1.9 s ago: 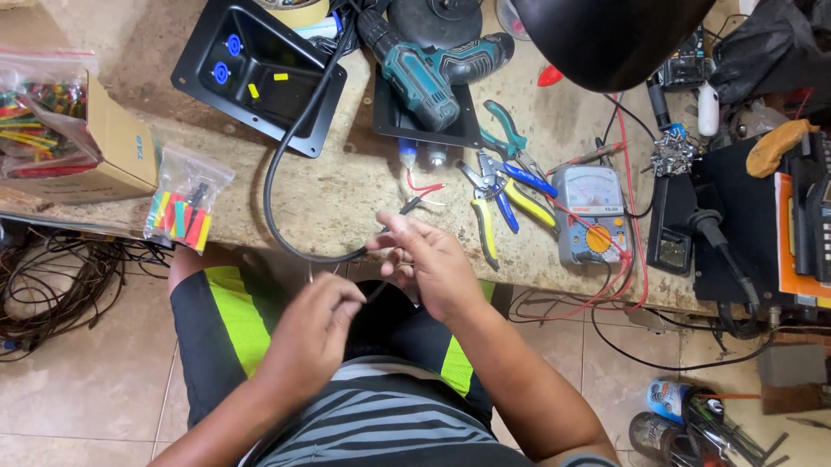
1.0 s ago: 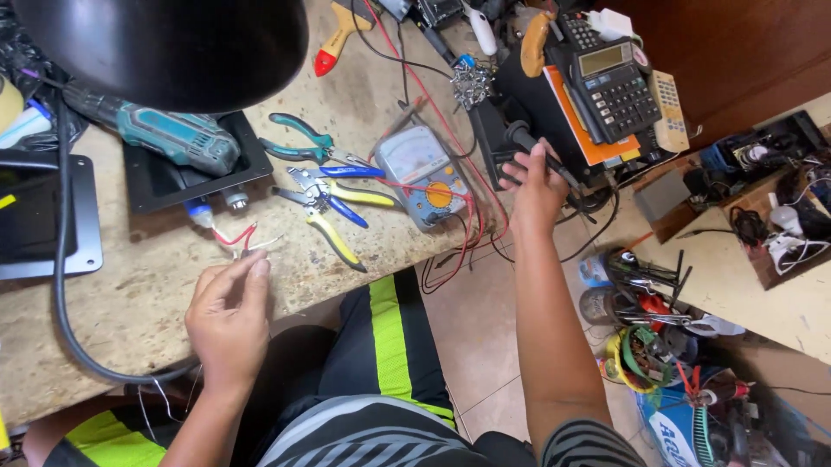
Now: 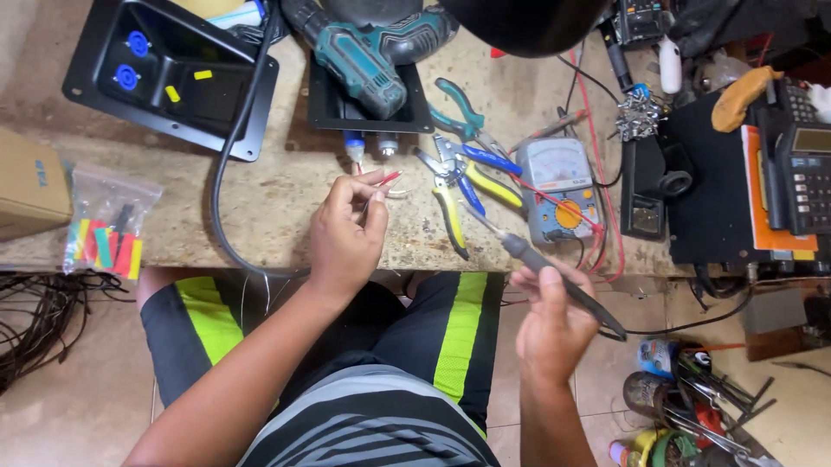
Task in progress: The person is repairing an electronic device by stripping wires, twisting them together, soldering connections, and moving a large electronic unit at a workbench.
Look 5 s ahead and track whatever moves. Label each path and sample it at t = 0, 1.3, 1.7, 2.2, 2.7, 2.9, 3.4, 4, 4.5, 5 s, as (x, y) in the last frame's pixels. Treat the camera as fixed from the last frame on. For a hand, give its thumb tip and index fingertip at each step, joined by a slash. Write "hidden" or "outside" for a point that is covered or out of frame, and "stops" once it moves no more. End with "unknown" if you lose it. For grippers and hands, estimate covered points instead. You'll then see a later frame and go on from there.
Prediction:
grey soldering iron: (545, 269) (479, 235) (476, 236) (467, 236) (460, 237) (458, 238) (450, 239) (442, 242) (443, 244) (451, 237)
thick black cable with red and white leads: (218, 231) (215, 223) (215, 226) (216, 228) (214, 229) (214, 229) (216, 231) (216, 235) (217, 236) (234, 247)
right hand: (547, 271)/(549, 260) (475, 231)/(480, 223) (471, 233)/(477, 222) (465, 233)/(472, 222) (456, 237)/(464, 225) (457, 238)/(465, 226) (449, 238)/(459, 228) (444, 240)/(454, 227) (448, 239)/(459, 230) (462, 231)/(475, 229)

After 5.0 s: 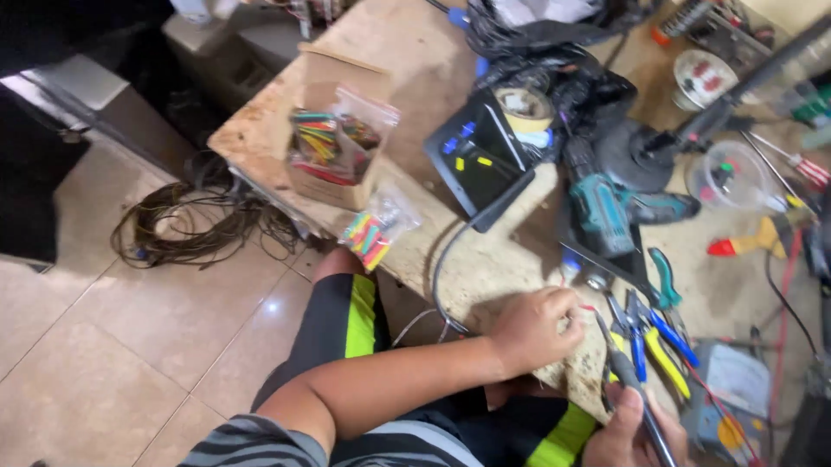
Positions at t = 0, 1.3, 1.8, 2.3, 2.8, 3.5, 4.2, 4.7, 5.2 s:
thick black cable with red and white leads: (435, 285) (446, 272) stops
thin silver solder wire: (439, 324) (456, 328) stops

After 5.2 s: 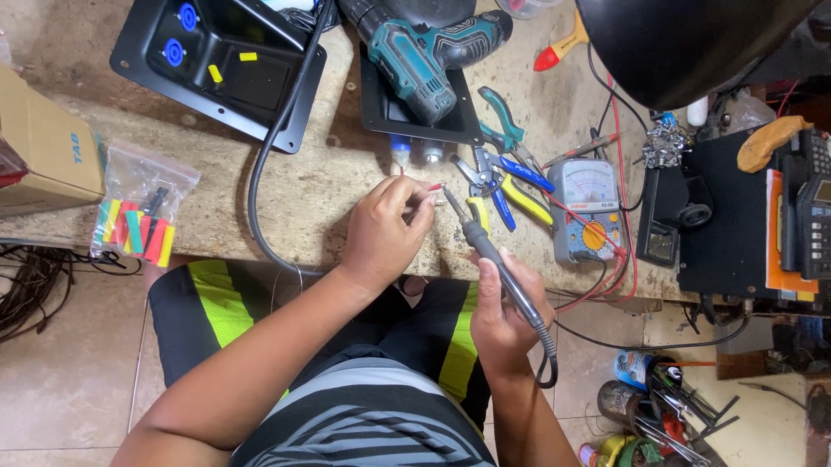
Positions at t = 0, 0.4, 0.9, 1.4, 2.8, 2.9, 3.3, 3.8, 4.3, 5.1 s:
grey soldering iron: (500, 265) (499, 266) (501, 266) (522, 265) (578, 198) (587, 202) (538, 217) (534, 221) (533, 225) (531, 230)
right hand: (489, 264)/(503, 252) (488, 265)/(501, 253) (483, 262)/(497, 250) (517, 268)/(524, 255) (594, 193)/(575, 185) (571, 197)/(573, 186) (509, 212)/(512, 194) (505, 217)/(507, 201) (507, 221)/(509, 206) (505, 225)/(508, 209)

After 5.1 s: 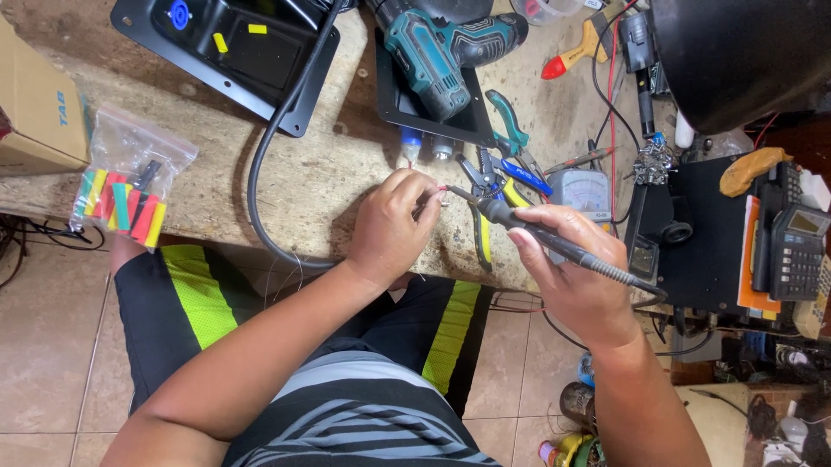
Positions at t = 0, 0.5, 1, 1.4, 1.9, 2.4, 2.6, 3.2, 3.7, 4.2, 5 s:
left hand: (434, 195)/(431, 199) (433, 188)/(430, 189) (439, 189)/(433, 189) (439, 190)/(433, 190) (440, 190)/(435, 189) (421, 192)/(432, 178) (427, 193)/(431, 179) (434, 191)/(434, 182) (435, 191)/(437, 182) (435, 190)/(439, 182) (434, 200)/(423, 206)

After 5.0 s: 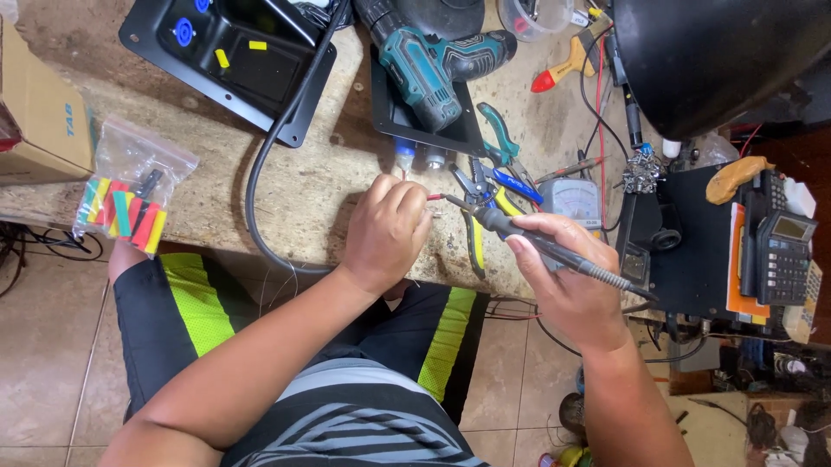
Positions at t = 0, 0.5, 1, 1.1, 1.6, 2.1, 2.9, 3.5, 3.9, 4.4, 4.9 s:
grey soldering iron: (536, 243) (552, 267) (554, 288) (578, 297) (597, 302) (525, 278) (488, 260) (490, 263) stops
thick black cable with red and white leads: (252, 223) (256, 221) (265, 220) (266, 220) (272, 222) (271, 218) (274, 221) (276, 222) (270, 232) stops
thin silver solder wire: (295, 276) (290, 277) (282, 272) (282, 274) (339, 311) (334, 313) (334, 315) (335, 313) (277, 301) (282, 289) (283, 283)
left hand: (428, 208)/(417, 213) (428, 199)/(421, 206) (414, 192)/(415, 198) (415, 193)/(414, 199) (408, 194)/(372, 210) (403, 204)/(369, 213) (407, 203)/(379, 220) (388, 208)/(381, 225) (385, 204)/(388, 209) (423, 205)/(414, 208) (423, 202)/(413, 201)
right hand: (514, 235)/(518, 222) (559, 274)/(554, 256) (558, 292)/(560, 275) (579, 303)/(581, 284) (600, 315)/(605, 295) (528, 280)/(523, 263) (489, 264)/(488, 244) (490, 270)/(491, 249) stops

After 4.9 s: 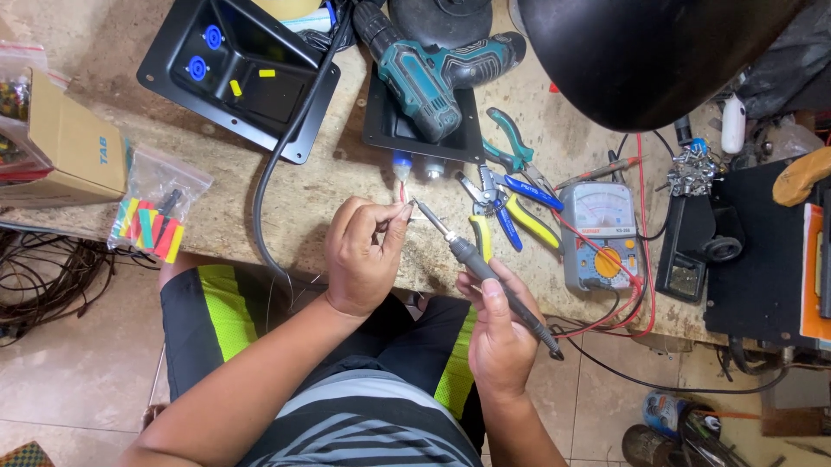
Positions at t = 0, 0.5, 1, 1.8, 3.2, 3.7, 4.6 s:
grey soldering iron: (490, 278) (489, 278) (494, 278) (627, 298) (742, 292) stops
left hand: (409, 211)/(398, 211) (405, 210)/(395, 211) (405, 221)/(383, 242) (407, 272)/(407, 277) (292, 185)/(299, 170) (231, 91)/(248, 100) (226, 84)/(254, 79)
right hand: (489, 287)/(492, 262) (488, 289)/(492, 263) (493, 287)/(495, 262) (630, 300)/(637, 280) (709, 298)/(717, 288) (668, 324)/(684, 313) (466, 273)/(476, 257)

